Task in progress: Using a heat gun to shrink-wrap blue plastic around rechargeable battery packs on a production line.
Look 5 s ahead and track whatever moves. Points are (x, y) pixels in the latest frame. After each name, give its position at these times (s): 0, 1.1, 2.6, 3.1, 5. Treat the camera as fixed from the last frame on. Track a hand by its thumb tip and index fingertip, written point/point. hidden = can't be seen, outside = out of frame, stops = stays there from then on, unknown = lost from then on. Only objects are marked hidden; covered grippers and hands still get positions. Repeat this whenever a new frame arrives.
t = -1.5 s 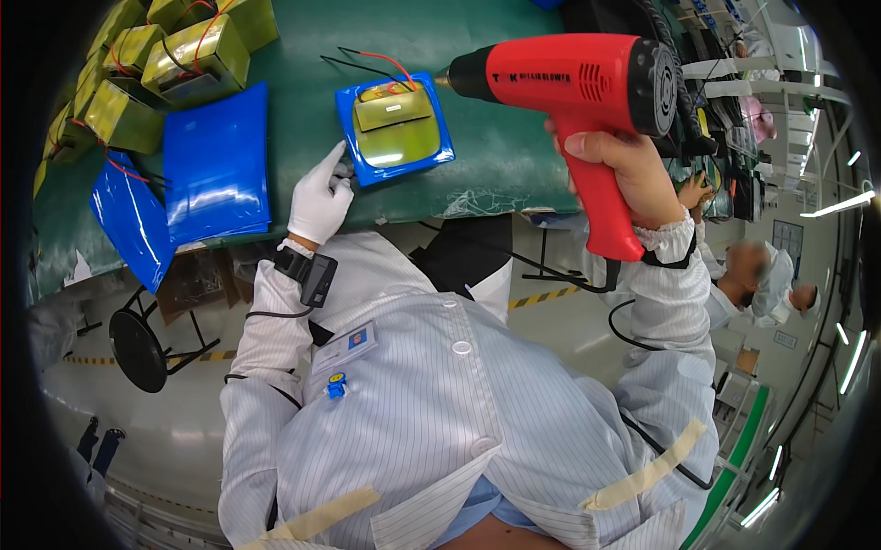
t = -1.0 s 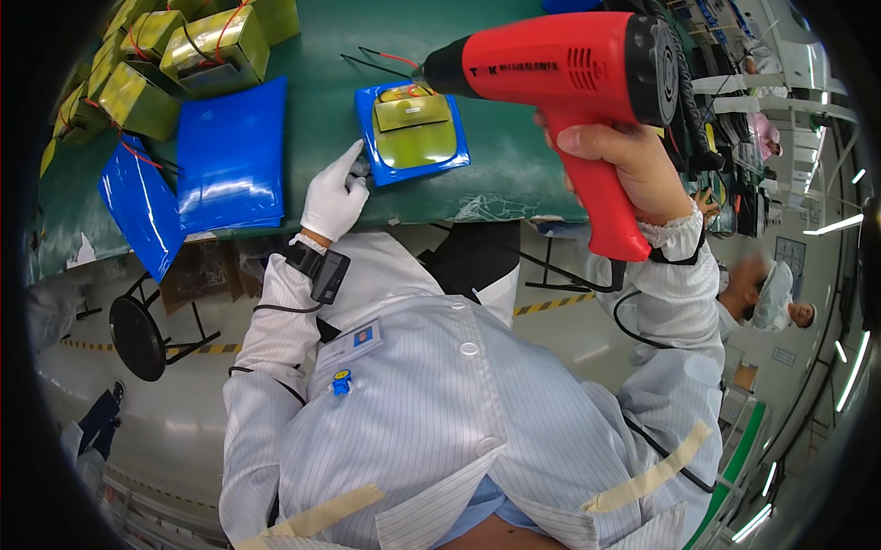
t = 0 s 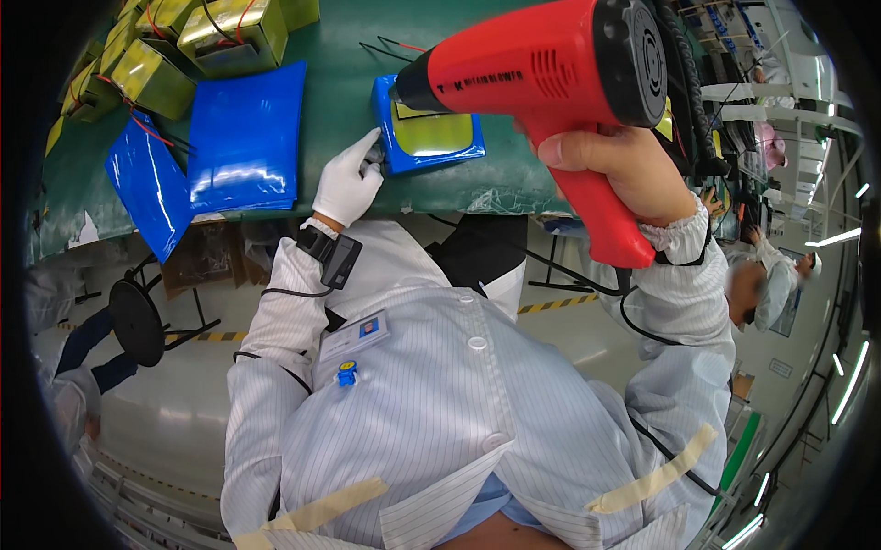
red heat gun: (544, 80) (548, 128) (648, 211) (667, 202) (652, 131)
battery pack in blue shrink wrap: (429, 126) (429, 126) (453, 118) (452, 124) (416, 124)
left hand: (371, 168)/(377, 132) (366, 162)/(375, 142) (458, 144)/(424, 68) (460, 138)/(447, 66) (448, 68)/(421, 61)
right hand: (545, 156)/(532, 125) (551, 213)/(536, 167) (641, 268)/(630, 230) (664, 260)/(645, 214) (645, 179)/(626, 154)

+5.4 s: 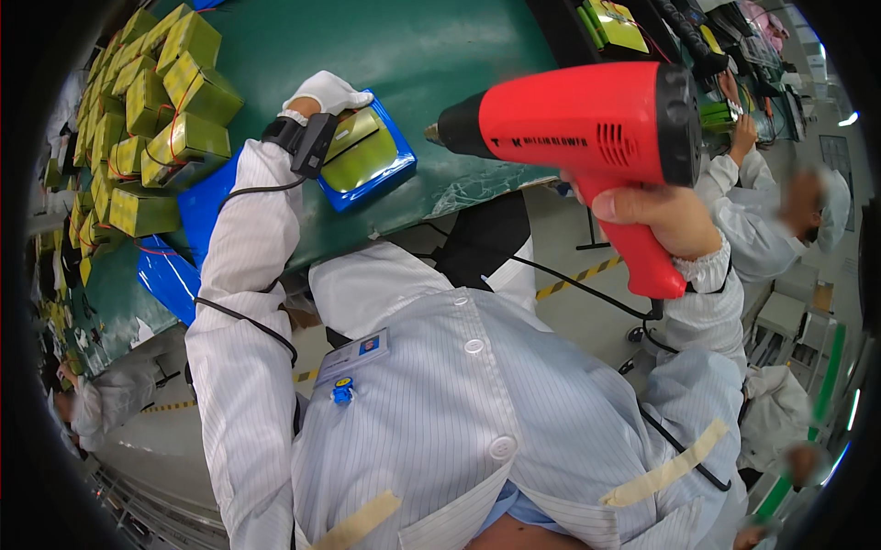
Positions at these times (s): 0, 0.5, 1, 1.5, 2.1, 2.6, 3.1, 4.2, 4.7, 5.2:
red heat gun: (585, 131) (592, 181) (570, 195) (537, 233) (565, 235) (607, 211) (614, 209) (514, 224) (480, 166) (484, 127)
left hand: (371, 98)/(352, 103) (368, 98)/(345, 97) (375, 95)/(353, 95) (378, 91)/(355, 91) (349, 217)/(342, 188) (392, 200)/(386, 160) (366, 231)/(358, 190) (352, 228)/(347, 194) (352, 212)/(341, 182) (313, 125)/(311, 117)
right hand: (598, 211)/(575, 158) (610, 258)/(588, 204) (583, 279)/(568, 223) (548, 314)/(533, 251) (579, 320)/(567, 261) (618, 300)/(602, 229) (622, 301)/(607, 213) (535, 312)/(517, 253) (496, 274)/(483, 192) (499, 238)/(487, 173)

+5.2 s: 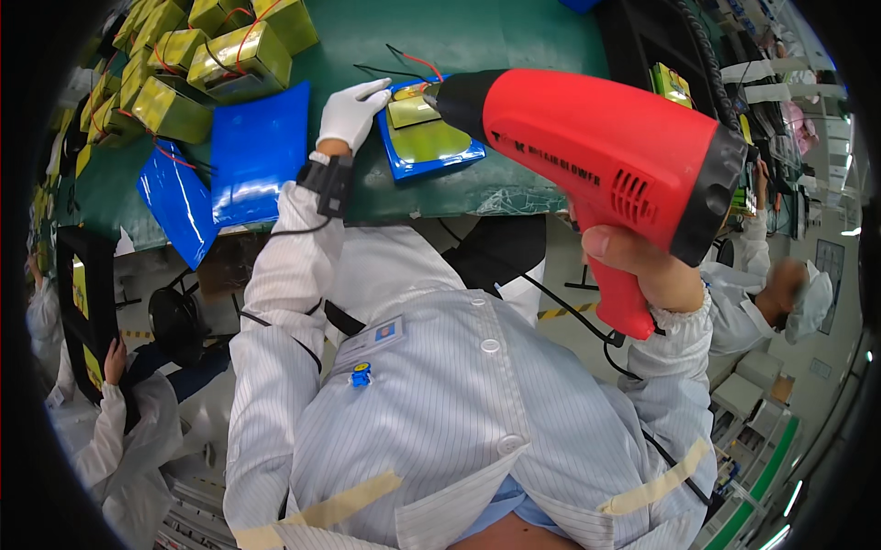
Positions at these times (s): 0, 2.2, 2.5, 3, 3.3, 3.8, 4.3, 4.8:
red heat gun: (599, 151) (628, 211) (608, 202) (589, 242) (600, 245) (628, 255) (629, 243) (635, 249)
battery pack in blue shrink wrap: (427, 128) (420, 128) (421, 127) (426, 122) (437, 126) (428, 79) (436, 152) (440, 113)
left hand: (386, 88)/(384, 80) (384, 169)/(401, 76) (371, 160)/(417, 76) (376, 159)/(422, 71) (397, 163)/(431, 76) (411, 103)/(427, 29) (416, 189)/(423, 100) (425, 144)/(386, 73)
right hand: (585, 244)/(583, 189) (625, 247)/(616, 223) (608, 244)/(589, 218) (595, 283)/(572, 251) (602, 288)/(586, 249) (626, 292)/(609, 260) (636, 289)/(612, 256) (622, 310)/(620, 259)

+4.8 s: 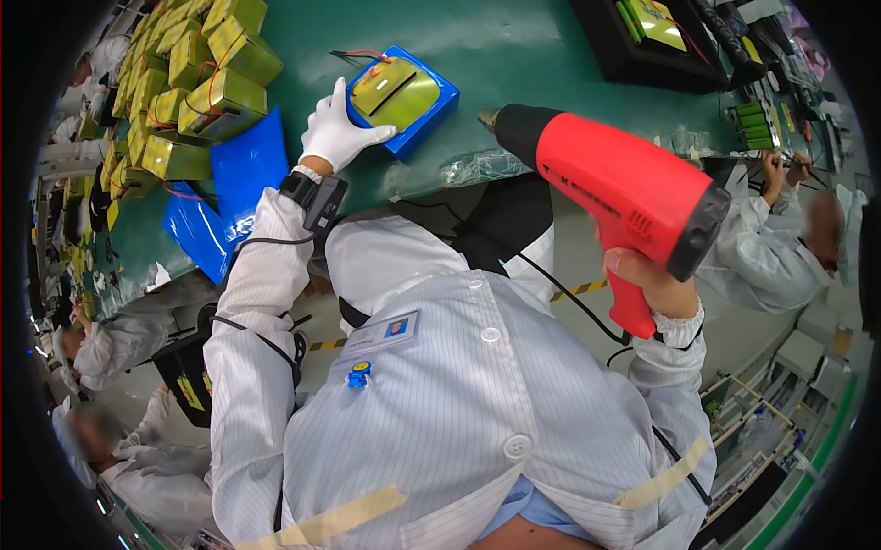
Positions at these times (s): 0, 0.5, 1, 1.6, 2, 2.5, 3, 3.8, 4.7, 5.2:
red heat gun: (619, 186) (631, 164) (630, 152) (615, 148) (631, 141) (546, 100) (550, 41) (635, 98) (584, 58) (583, 64)
left hand: (395, 132)/(346, 78) (441, 101)/(390, 53) (427, 115)/(388, 52) (421, 126)/(374, 66) (421, 116)/(366, 67) (359, 91)/(359, 87) (381, 73)/(366, 84) (352, 118)/(341, 106) (354, 109)/(347, 103) (393, 155)/(340, 109)
right hand: (613, 261)/(608, 202) (623, 240)/(619, 183) (624, 235)/(614, 174) (612, 232)/(605, 170) (623, 231)/(615, 159) (553, 197)/(545, 127) (553, 114)/(543, 79) (659, 149)/(611, 132) (581, 65)/(558, 85) (573, 76)/(595, 83)

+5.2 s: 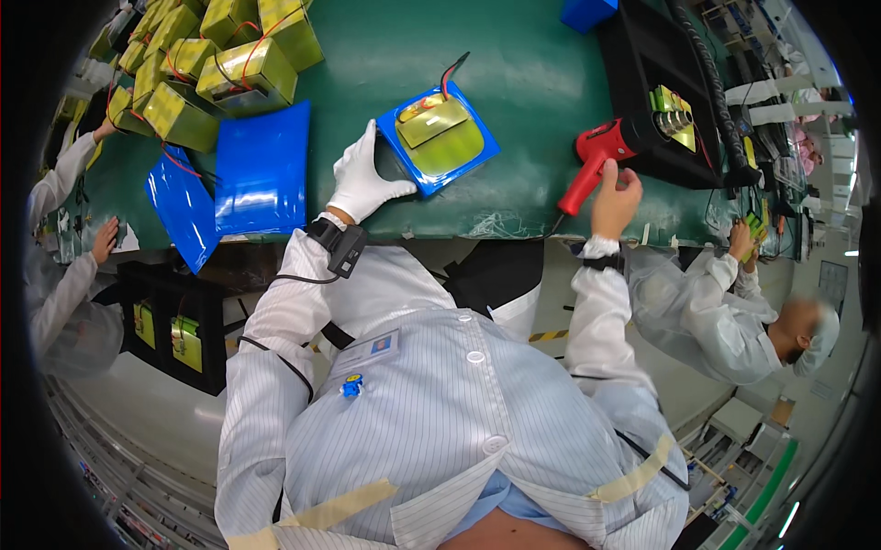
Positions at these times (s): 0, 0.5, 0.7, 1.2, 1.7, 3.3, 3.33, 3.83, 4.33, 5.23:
battery pack in blue shrink wrap: (436, 137) (439, 138) (431, 141) (470, 162) (454, 203) (472, 242) (472, 241) (460, 250) (456, 194) (428, 142)
left hand: (411, 185)/(370, 122) (407, 193)/(376, 148) (416, 195)/(381, 154) (458, 231)/(446, 172) (390, 158)/(393, 145) (404, 183)/(418, 177) (406, 183)/(419, 178) (434, 184)/(434, 195) (436, 183)/(402, 113) (440, 198)/(436, 115)
right hand: (598, 158)/(612, 165) (408, 170)/(441, 95) (419, 161)/(446, 92) (531, 150)/(484, 133) (523, 183)/(481, 166) (547, 220)/(499, 205) (546, 220)/(497, 205) (533, 226)/(481, 212) (489, 199)/(483, 130) (478, 147)/(498, 105)

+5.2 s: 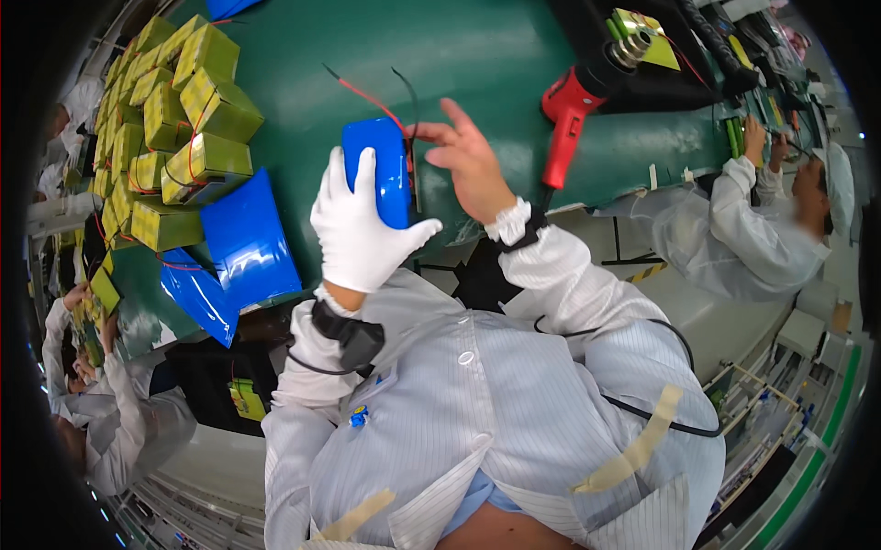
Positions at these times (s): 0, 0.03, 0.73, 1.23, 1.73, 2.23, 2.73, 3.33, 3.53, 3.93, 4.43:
battery pack in blue shrink wrap: (377, 172) (377, 169) (382, 150) (392, 162) stops
blue plastic shrink sleeve: (251, 241) (251, 241) (251, 241) (251, 241) (255, 239) (246, 246) (261, 244) (233, 258) (245, 272) (303, 253) (339, 264)
left hand: (407, 222)/(369, 146) (412, 213)/(368, 146) (407, 201)/(356, 146) (272, 273)/(235, 266) (284, 284)/(253, 273) (265, 270)/(236, 267) (241, 278)/(228, 268) (226, 294)/(219, 280) (234, 281)/(229, 262) (241, 281)/(242, 264) (268, 284)/(273, 247)
right hand: (424, 161)/(438, 102) (422, 148)/(433, 99) (401, 155)/(401, 131) (340, 305)/(337, 286) (297, 235)/(312, 231) (271, 242)/(292, 234) (312, 233)/(318, 227) (255, 288)/(286, 271) (253, 328)/(285, 296) (370, 220)/(327, 243) (403, 226)/(345, 256)

